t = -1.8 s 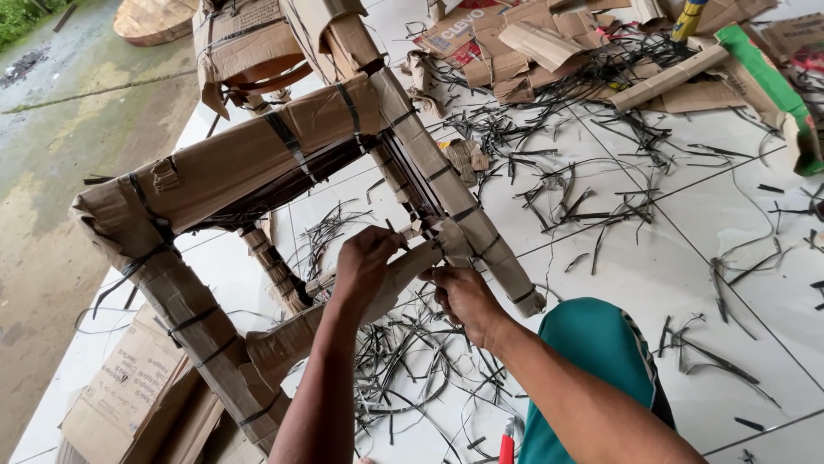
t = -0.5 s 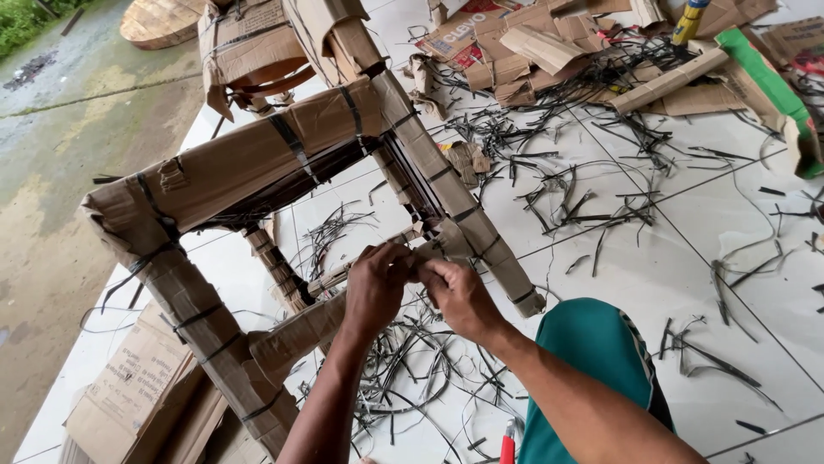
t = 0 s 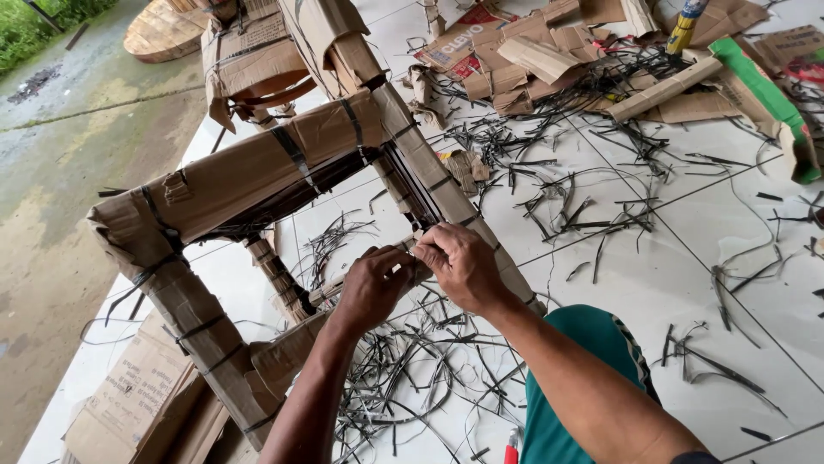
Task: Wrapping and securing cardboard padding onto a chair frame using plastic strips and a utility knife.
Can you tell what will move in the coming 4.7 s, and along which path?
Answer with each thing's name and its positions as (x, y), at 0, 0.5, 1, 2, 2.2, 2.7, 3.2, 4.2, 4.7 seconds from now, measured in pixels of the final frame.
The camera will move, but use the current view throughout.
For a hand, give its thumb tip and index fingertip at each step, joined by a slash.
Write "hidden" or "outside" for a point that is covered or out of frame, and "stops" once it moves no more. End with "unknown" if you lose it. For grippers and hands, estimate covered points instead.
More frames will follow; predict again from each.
long black plastic strip: (415, 255) (405, 254) (407, 250) (402, 230) (405, 234) stops
left hand: (412, 271)/(416, 273) (407, 273)/(416, 277) (395, 258)/(403, 266) (392, 254)/(393, 259) (398, 258)/(396, 257) (404, 269)/(395, 256) (404, 262)/(390, 247) (396, 261)/(382, 246) (399, 260)/(390, 242)
right hand: (416, 246)/(421, 254) (388, 237)/(398, 239) (419, 246)/(409, 242) (413, 247)/(413, 246) (411, 252)/(411, 254) (412, 276)/(408, 278) (409, 274)/(414, 262) (413, 262)/(415, 260) (423, 266)/(421, 269)

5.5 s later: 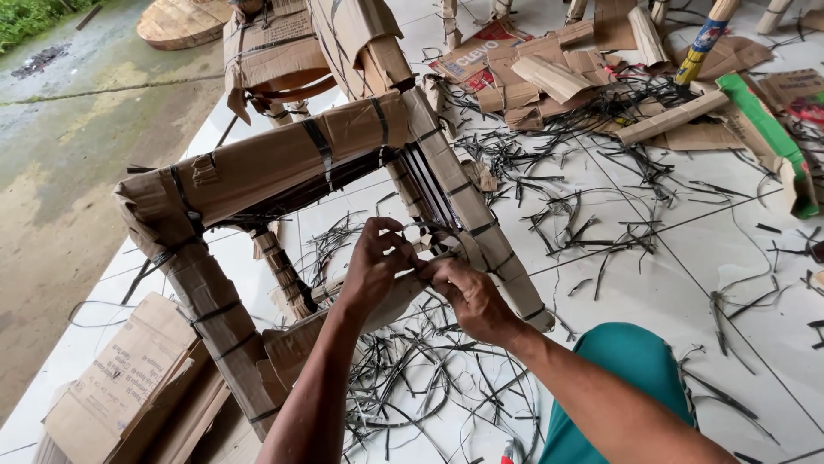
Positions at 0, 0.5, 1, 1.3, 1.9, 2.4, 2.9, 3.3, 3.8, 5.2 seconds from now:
long black plastic strip: (426, 242) (438, 252) (438, 257) (431, 265) (426, 262) (420, 264) (425, 271) (429, 268) (436, 281) (417, 310)
left hand: (405, 252)/(401, 229) (411, 263)/(413, 240) (433, 283)/(436, 276) (424, 270)/(427, 271) (420, 261)/(411, 241) (409, 277)/(400, 235) (410, 276)/(416, 272) (427, 284)/(419, 289) (413, 274)/(411, 280) (406, 325)/(417, 324)
right hand: (441, 282)/(437, 290) (446, 289)/(445, 297) (439, 268)/(437, 273) (432, 277)/(437, 262) (425, 273)/(425, 267) (429, 274)/(429, 276) (433, 273)/(431, 278) (432, 267)/(431, 274) (459, 296)/(457, 301) (487, 463)/(518, 453)

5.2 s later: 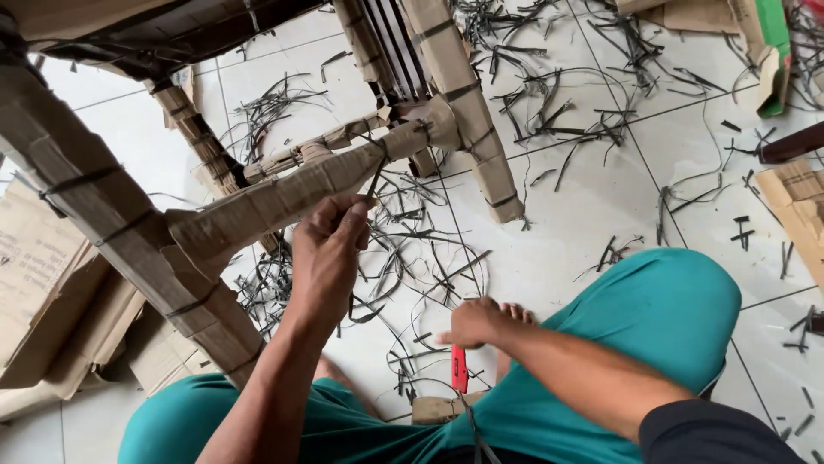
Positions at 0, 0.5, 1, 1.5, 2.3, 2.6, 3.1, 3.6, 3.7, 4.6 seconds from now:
red utility knife: (460, 365) (436, 347) (379, 237) (380, 192) (411, 207) (405, 204) (398, 203) (390, 192) (439, 173) (417, 322)
long black plastic strip: (373, 187) (367, 188) (388, 193) (387, 192) (362, 131) (368, 123) (366, 124) (364, 130) (355, 129) (366, 233)
left hand: (360, 204)/(373, 204) (352, 211)/(368, 208) (375, 224)/(391, 210) (370, 225)/(389, 209) (349, 149)/(359, 148) (357, 143)/(357, 145) (365, 148)/(357, 148) (356, 153)/(351, 153) (352, 149)/(347, 149) (378, 250)/(374, 274)
right hand: (435, 338)/(464, 329) (469, 359)/(474, 350) (437, 241)/(450, 275) (423, 213)/(431, 249) (432, 232)/(436, 271) (421, 224)/(429, 270) (413, 217)/(418, 263) (404, 210)/(413, 256) (436, 203)/(434, 247) (438, 317)/(435, 323)

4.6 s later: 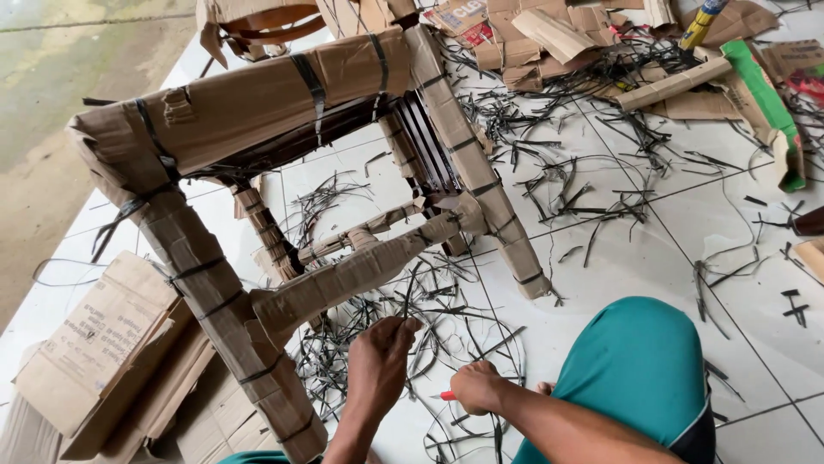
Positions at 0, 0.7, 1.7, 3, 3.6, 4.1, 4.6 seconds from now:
red utility knife: (453, 396) (461, 425) stops
long black plastic strip: (407, 305) (410, 303) (389, 246) (383, 271) (401, 260) (407, 240) (382, 229)
left hand: (417, 321)/(413, 343) (419, 311)/(408, 294) (385, 270)/(386, 253) (382, 236)/(383, 242) (394, 250)/(387, 254) (392, 249)/(401, 249) (397, 245)/(389, 266)
right hand: (475, 393)/(471, 400) (417, 291)/(407, 304) (401, 264)/(393, 263) (392, 285)/(381, 292) (408, 255)/(398, 263) (412, 226)/(411, 244) (371, 206)/(378, 225)

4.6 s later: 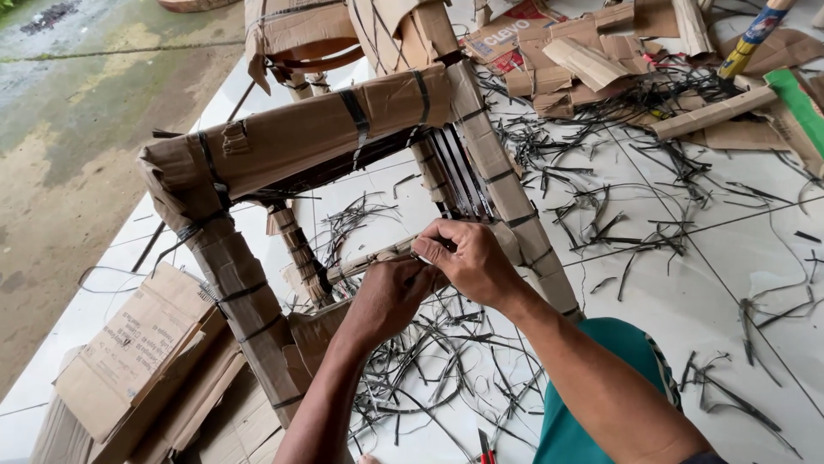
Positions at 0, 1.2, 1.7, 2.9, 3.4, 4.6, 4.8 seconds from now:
long black plastic strip: (422, 260) (436, 198) (444, 210) (396, 217) (400, 234) (395, 236) (397, 258)
left hand: (436, 277)/(426, 297) (424, 262)/(425, 281) (422, 264)/(424, 273) (430, 264)/(429, 281) (432, 284)/(434, 275) (433, 276)/(430, 273) (434, 275)/(434, 272)
right hand: (414, 238)/(420, 257) (431, 268)/(437, 269) (423, 266)/(433, 258) (450, 266)/(449, 274) (441, 281)/(437, 279) (444, 284)/(429, 257) (442, 285)/(428, 258)

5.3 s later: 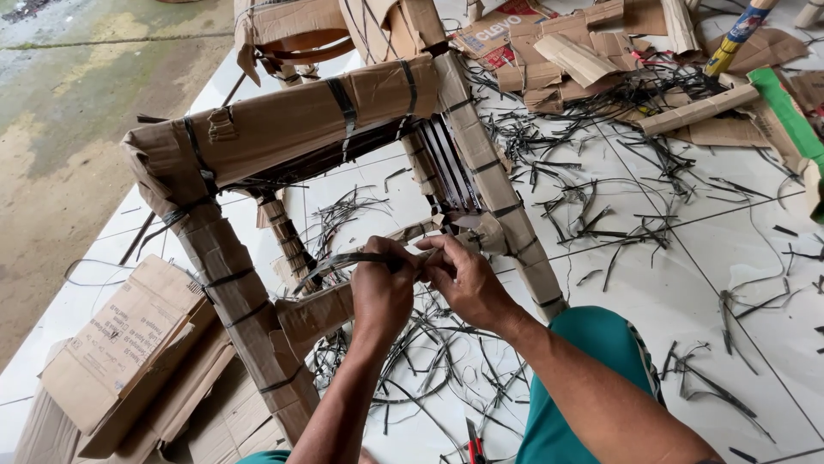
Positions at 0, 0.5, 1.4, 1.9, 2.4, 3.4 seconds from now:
long black plastic strip: (366, 258) (363, 247) (365, 225) (369, 210) (395, 198) (449, 239)
left hand: (414, 261)/(413, 257) (413, 258)/(402, 255) (392, 246)/(381, 238) (387, 226)/(394, 229) (393, 228)/(403, 229) (421, 267)/(431, 256)
right hand: (426, 268)/(414, 246) (425, 261)/(414, 247) (434, 272)/(430, 280) (429, 274)/(428, 289) (433, 275)/(429, 291) (434, 272)/(438, 282)

